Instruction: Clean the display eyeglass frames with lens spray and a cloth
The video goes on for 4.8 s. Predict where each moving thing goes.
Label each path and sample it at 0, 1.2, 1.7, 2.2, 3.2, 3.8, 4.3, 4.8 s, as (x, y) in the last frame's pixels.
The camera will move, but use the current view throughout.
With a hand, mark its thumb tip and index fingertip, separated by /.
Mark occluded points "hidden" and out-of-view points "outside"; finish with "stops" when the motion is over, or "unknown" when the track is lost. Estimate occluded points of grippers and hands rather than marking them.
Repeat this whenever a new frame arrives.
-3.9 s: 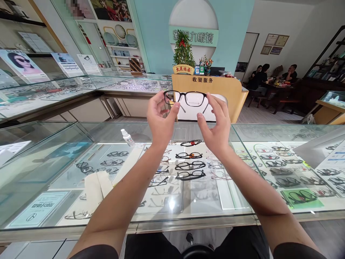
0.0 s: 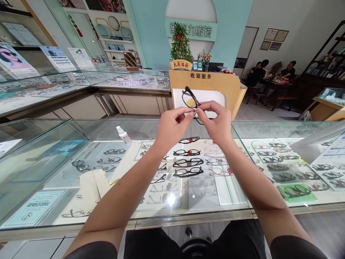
black eyeglasses with yellow tag: (194, 106) (192, 144) (192, 145) (188, 147) stops
black eyeglasses with red tag: (189, 140) (189, 140) (189, 140) (195, 136) (199, 101) (196, 100) (193, 103) (195, 106)
left hand: (194, 114)/(196, 116) (189, 144)/(188, 146) (189, 142)/(189, 145) (192, 142)/(192, 141) (194, 106)/(191, 106) (191, 104)/(187, 108) (188, 110)/(185, 110) (191, 109)/(187, 112)
right hand: (198, 110)/(197, 111) (198, 121)/(202, 126) (197, 123)/(200, 129) (196, 126)/(198, 131) (196, 110)/(198, 116) (201, 107)/(200, 112) (222, 96)/(218, 96) (196, 114)/(192, 105)

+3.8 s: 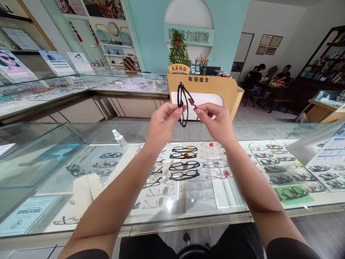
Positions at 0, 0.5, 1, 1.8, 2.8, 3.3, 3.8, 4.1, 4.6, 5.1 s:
black eyeglasses with red tag: (184, 105) (184, 108) (184, 111) (163, 96) (198, 114) (207, 126) (205, 129) (189, 143) (182, 149) (182, 149)
small lens spray bottle: (120, 140) (120, 140) (120, 140) (120, 140) (120, 139) (120, 139) (132, 129) (168, 148) hidden hidden
left hand: (185, 108)/(182, 111) (183, 113)/(181, 113) (185, 112)/(182, 115) (165, 95)/(164, 102) (130, 106)/(125, 105) (131, 141)/(122, 137) (137, 125)/(138, 129) (155, 128)/(172, 149) unknown
right hand: (196, 110)/(194, 115) (216, 100)/(213, 100) (191, 117)/(187, 108) (188, 121)/(196, 120) (197, 131)/(195, 121) (204, 138)/(204, 129) (201, 142)/(200, 133) (190, 153)/(186, 148) (186, 157)/(180, 155) (186, 158)/(180, 155)

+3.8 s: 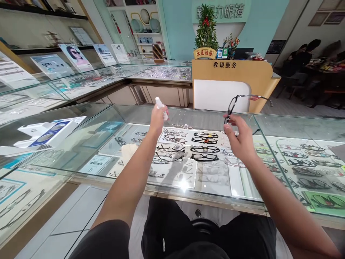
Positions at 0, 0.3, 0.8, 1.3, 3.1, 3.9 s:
black eyeglasses with red tag: (231, 113) (213, 125) (206, 129) (206, 130) (223, 120) (223, 121)
small lens spray bottle: (162, 109) (193, 127) hidden hidden (155, 118) (154, 119)
left hand: (166, 106)/(165, 110) (183, 108)/(195, 130) unknown
right hand: (225, 126)/(224, 118) (213, 135)/(209, 130) (209, 138)/(202, 136) (209, 139)/(202, 136) (225, 126)/(217, 121) (226, 129)/(219, 124)

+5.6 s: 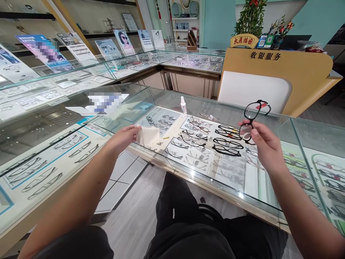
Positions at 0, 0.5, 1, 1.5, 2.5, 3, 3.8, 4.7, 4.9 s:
black eyeglasses with red tag: (251, 122) (261, 116) (279, 112) (260, 84) (252, 92) (252, 93) (253, 94) (254, 93) (250, 94)
cream cleaning cloth: (148, 137) (204, 111) (247, 107) (238, 85) (239, 90) (239, 90) (243, 94) (247, 90) (243, 91)
left hand: (146, 124)/(142, 128) (207, 103)/(201, 101) (256, 93)/(249, 98) (232, 90)/(247, 77) (258, 79)/(245, 83) (257, 78)/(246, 86) (261, 78)/(246, 89) (261, 84)/(247, 88) (259, 80)/(245, 87)
right hand: (252, 130)/(246, 123) (262, 125)/(253, 120) (281, 119)/(269, 114) (264, 93)/(251, 92) (257, 98)/(245, 97) (258, 99)/(245, 97) (259, 100)/(244, 100) (261, 96)/(250, 95) (252, 99)/(241, 103)

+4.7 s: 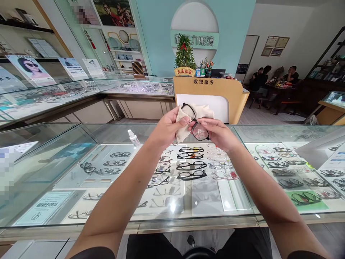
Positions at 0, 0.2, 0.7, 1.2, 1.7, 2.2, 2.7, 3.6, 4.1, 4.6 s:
black eyeglasses with red tag: (195, 121) (193, 123) (192, 122) (195, 118) (203, 111) (198, 115) (200, 115) (207, 113) (196, 123) (192, 130)
cream cleaning cloth: (190, 119) (188, 119) (189, 119) (189, 120) (195, 130) (196, 131) (199, 134) (196, 130) (180, 137) (187, 144)
left hand: (195, 116)/(188, 117) (193, 112)/(188, 116) (196, 116)/(189, 115) (185, 103)/(188, 110) (197, 115)/(194, 127) (203, 120)/(196, 131) (205, 121)/(200, 128) (195, 114)/(193, 124) (186, 117)/(184, 127) (192, 140)/(184, 139)
right hand: (200, 123)/(193, 123) (194, 127)/(189, 131) (196, 125)/(190, 125) (198, 120)/(192, 120) (207, 113)/(199, 113) (200, 118)/(193, 117) (201, 116)/(196, 119) (209, 111)/(204, 113) (201, 125)/(193, 123) (199, 130)/(188, 127)

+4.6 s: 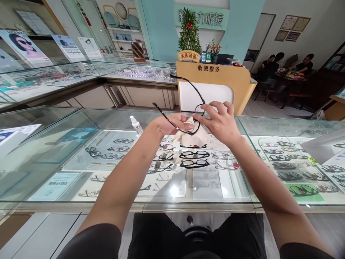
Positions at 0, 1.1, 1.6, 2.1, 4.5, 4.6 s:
black eyeglasses with red tag: (196, 119) (201, 110) (205, 112) (203, 117) (223, 96) (227, 93)
cream cleaning cloth: (191, 133) (196, 125) (192, 115) (195, 117) (101, 167) (99, 167)
left hand: (197, 128)/(188, 127) (208, 115)/(197, 121) (195, 100)/(193, 109) (200, 112)/(193, 114) (117, 146)/(102, 150) (108, 139)/(96, 139)
right hand: (204, 119)/(192, 116) (203, 109)/(204, 114) (207, 110)/(206, 114) (204, 115)/(202, 120) (227, 93)/(221, 97) (231, 89)/(226, 94)

